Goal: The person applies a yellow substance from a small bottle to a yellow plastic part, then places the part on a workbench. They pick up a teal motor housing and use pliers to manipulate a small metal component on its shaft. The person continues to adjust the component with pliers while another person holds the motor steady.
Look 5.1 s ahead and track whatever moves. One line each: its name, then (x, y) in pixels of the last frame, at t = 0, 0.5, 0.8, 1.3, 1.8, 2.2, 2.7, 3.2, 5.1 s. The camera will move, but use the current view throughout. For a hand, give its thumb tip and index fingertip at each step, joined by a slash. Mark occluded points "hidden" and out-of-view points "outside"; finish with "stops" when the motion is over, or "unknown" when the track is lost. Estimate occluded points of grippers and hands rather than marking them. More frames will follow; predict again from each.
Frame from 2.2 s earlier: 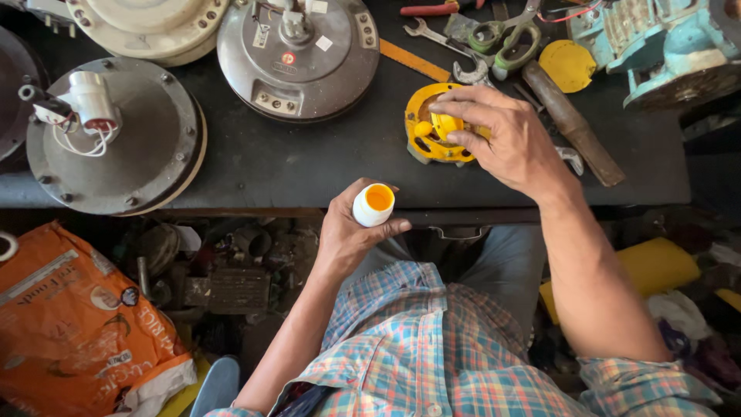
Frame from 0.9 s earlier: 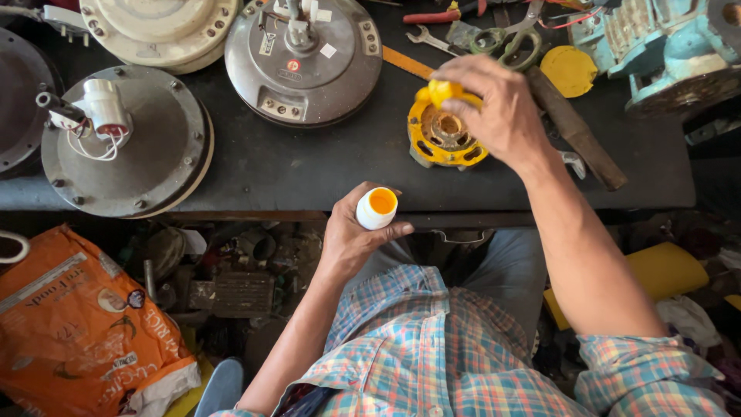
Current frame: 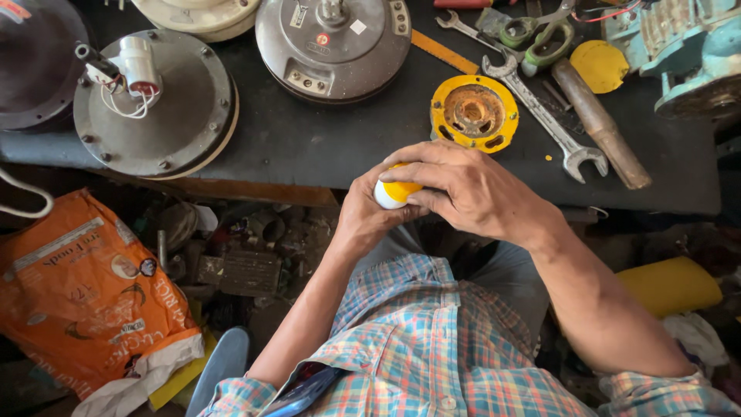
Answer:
small white bottle: (388, 196) (430, 192) (476, 190) (522, 205) (540, 239) (549, 237) (556, 248) (593, 254) hidden
yellow bottle cap: (402, 185) (452, 176) (507, 181) (548, 198) (587, 242) (594, 235) (607, 253) (661, 262) hidden
left hand: (428, 210)/(419, 169) (465, 211)/(453, 183) (507, 216)/(498, 183) (548, 233)/(540, 205) (551, 277)/(566, 245) (567, 266)/(568, 238) (571, 281)/(575, 251) (602, 288)/(612, 259) (452, 182)/(442, 79)
right hand: (409, 203)/(387, 176) (438, 192)/(471, 158) (492, 199)/(503, 154) (559, 243)/(566, 160) (573, 264)/(597, 216) (582, 239)/(616, 229) (600, 271)/(632, 236) (648, 278)/(674, 247) outside

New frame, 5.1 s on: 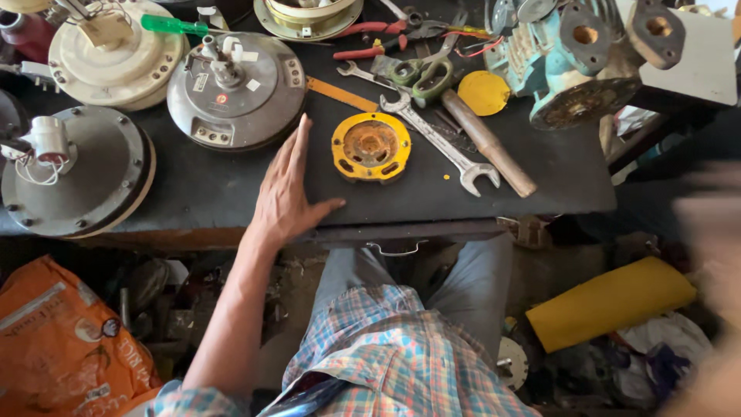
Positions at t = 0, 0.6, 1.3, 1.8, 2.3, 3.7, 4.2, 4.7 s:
round pump cover with yellow gasket: (370, 147) (369, 147) (449, 131) (550, 133) (577, 120) (589, 98) (583, 93) (580, 90)
left hand: (341, 207)/(302, 118) (349, 189)/(323, 78) (433, 168)/(374, 81) (533, 160)/(462, 103) (570, 131)/(505, 92) (564, 114)/(507, 107) (562, 113)/(504, 108) (569, 112)/(505, 110)
right hand: (605, 225)/(636, 195) (387, 191)/(423, 127) (481, 163)/(501, 163) (555, 152)/(576, 144) (586, 126)/(608, 119) (599, 98)/(615, 92) (594, 96)/(610, 93) (596, 93)/(605, 87)

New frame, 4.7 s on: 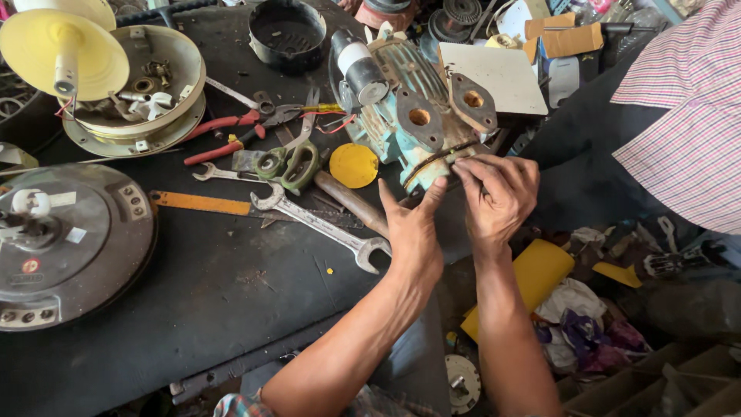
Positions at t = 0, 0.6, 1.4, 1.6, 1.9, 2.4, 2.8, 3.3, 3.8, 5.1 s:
left hand: (442, 183)/(386, 177) (436, 182)/(383, 178) (415, 182)/(425, 174) (417, 181)/(423, 174) (421, 180)/(421, 173) (422, 182)/(416, 174) (425, 182)/(416, 173) stops

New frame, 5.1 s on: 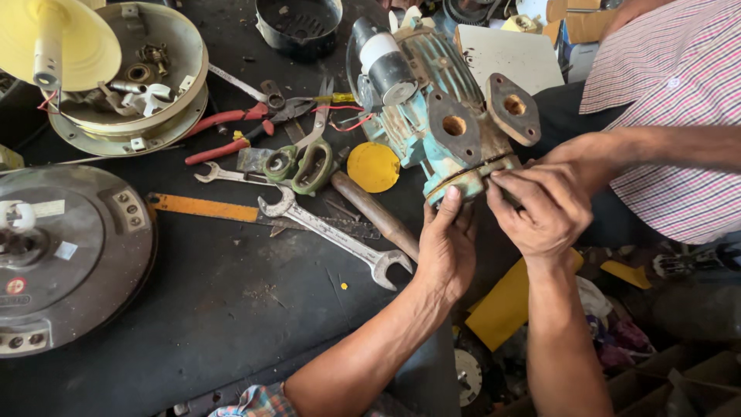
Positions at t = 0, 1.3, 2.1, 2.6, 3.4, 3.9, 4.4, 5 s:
round pump cover with yellow gasket: (471, 181) (471, 185) (476, 184) (477, 188) (476, 194) (482, 197) (477, 192) (475, 189)
left hand: (450, 194)/(447, 178) (451, 197)/(447, 180) (401, 196)/(444, 174) (420, 199)/(458, 196) (419, 199)/(449, 197) (403, 179)/(443, 185) (399, 177)/(441, 181) (396, 177)/(450, 188)
right hand: (493, 174)/(499, 174) (498, 184)/(503, 181) (470, 220)/(478, 214) (439, 219)/(441, 218) (441, 216)/(443, 218) (453, 213)/(445, 220) (441, 214)/(434, 217) (438, 207)/(441, 213)

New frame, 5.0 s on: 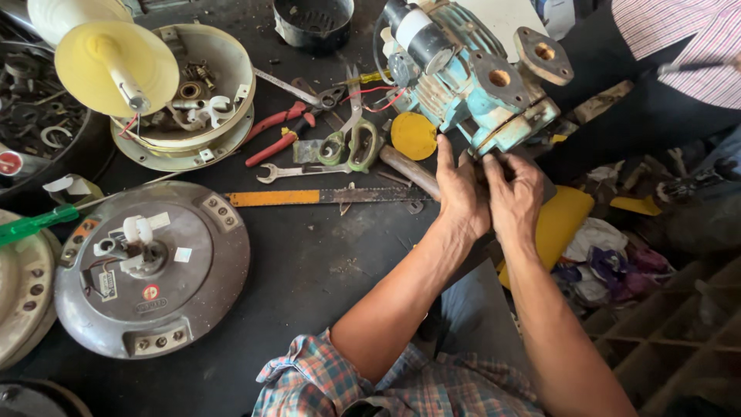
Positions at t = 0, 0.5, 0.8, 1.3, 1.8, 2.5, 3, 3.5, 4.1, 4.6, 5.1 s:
round pump cover with yellow gasket: (519, 131) (517, 127) (515, 128) (514, 128) (516, 128) (508, 125) (508, 134) (505, 133) (501, 133) (505, 129) (518, 129)
left hand: (440, 139)/(490, 139) (433, 145)/(480, 137) (431, 137)/(482, 130) (432, 144)/(480, 136) (432, 143)/(481, 136) (428, 143)/(475, 137) (485, 143)/(476, 131) (486, 144)/(475, 138) (481, 148)/(478, 135) (483, 146)/(475, 131) (499, 147)/(482, 132)
right hand: (489, 156)/(490, 161) (489, 153)/(483, 163) (489, 147)/(480, 163) (488, 154)/(479, 164) (491, 154)/(481, 167) (516, 149)/(514, 151) (541, 134)/(552, 131) (539, 139)/(547, 138) (537, 124)/(523, 134) (542, 121)/(532, 133) (554, 123)/(544, 132)

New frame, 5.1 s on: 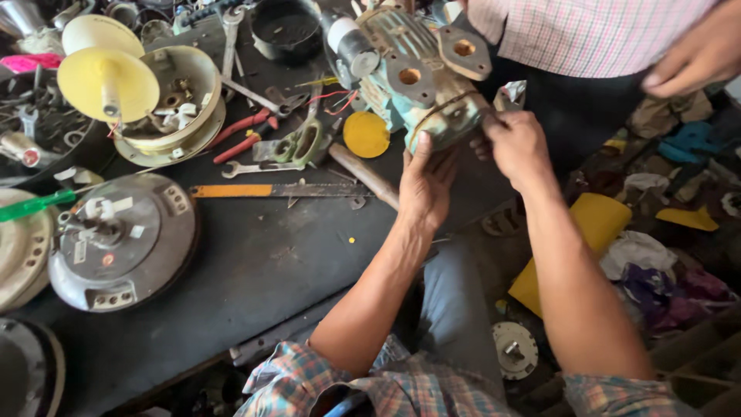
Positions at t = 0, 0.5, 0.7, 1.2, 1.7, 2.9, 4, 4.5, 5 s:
left hand: (420, 139)/(424, 129) (424, 139)/(426, 131) (425, 140)/(427, 131) (420, 139)/(423, 130) (417, 137)/(418, 129) (428, 138)/(415, 127) stops
right hand: (481, 116)/(476, 126) (480, 119)/(471, 132) (482, 129)/(490, 131) (479, 120)/(482, 128) (478, 119)/(485, 118) (460, 117)/(456, 111) (454, 118)/(454, 112) (458, 120)/(457, 113) (453, 120)/(460, 105)

